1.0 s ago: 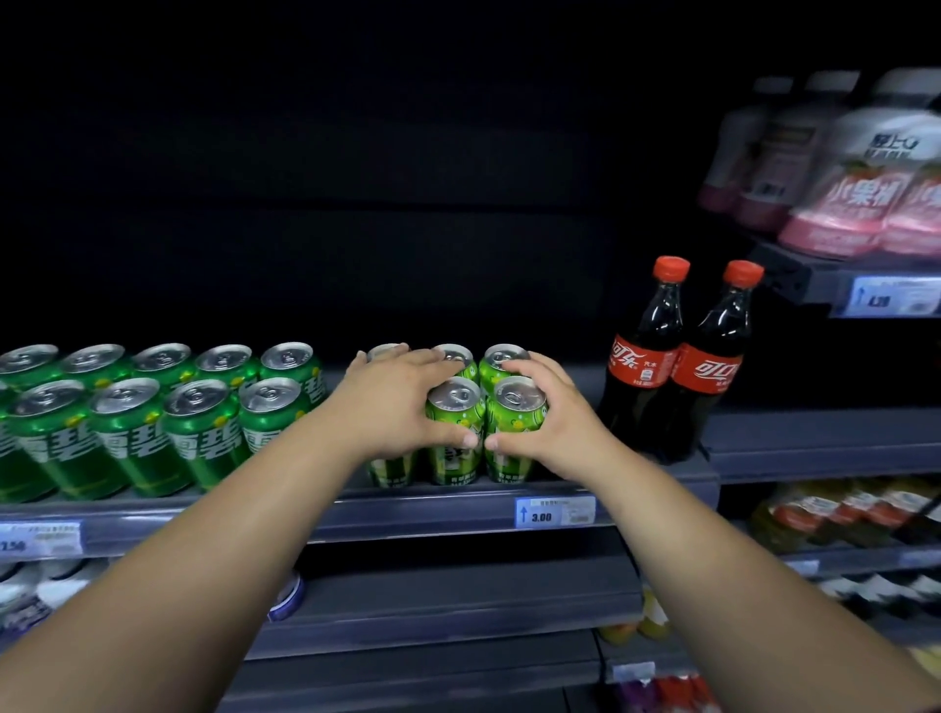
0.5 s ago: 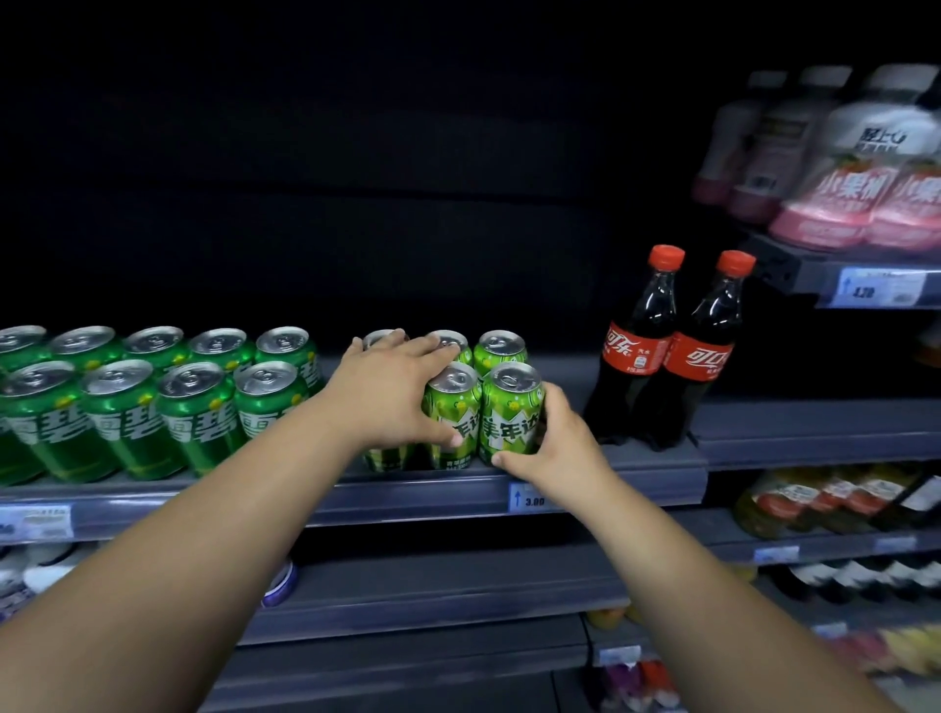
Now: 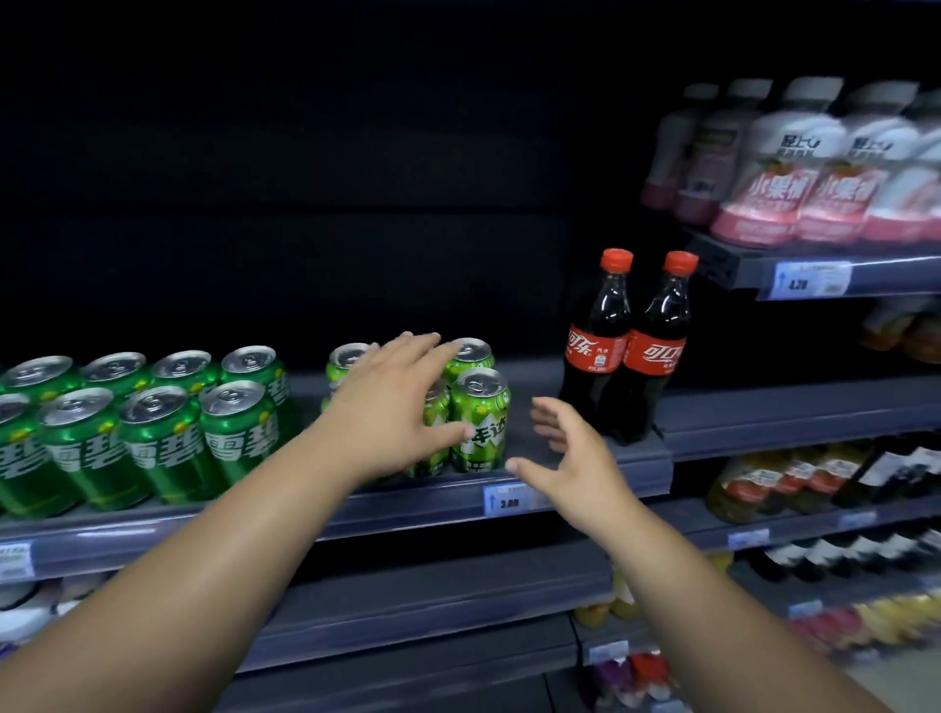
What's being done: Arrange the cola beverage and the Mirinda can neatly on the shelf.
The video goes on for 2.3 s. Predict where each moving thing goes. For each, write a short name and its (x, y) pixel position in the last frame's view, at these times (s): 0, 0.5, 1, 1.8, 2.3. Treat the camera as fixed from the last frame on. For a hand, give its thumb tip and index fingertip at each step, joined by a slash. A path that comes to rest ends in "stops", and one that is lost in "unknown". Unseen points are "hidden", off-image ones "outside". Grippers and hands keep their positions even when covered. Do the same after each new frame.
Coca-Cola bottle with red cap: (597, 347) (597, 348) (570, 353) stops
left hand: (472, 429)/(458, 332) (618, 441)/(576, 375) (603, 416)/(558, 375) (590, 432)/(556, 391) (605, 428)/(556, 388)
right hand: (503, 464)/(527, 400) (638, 423)/(664, 390) (614, 417)/(627, 366) (616, 427)/(629, 384) (619, 428)/(629, 394)

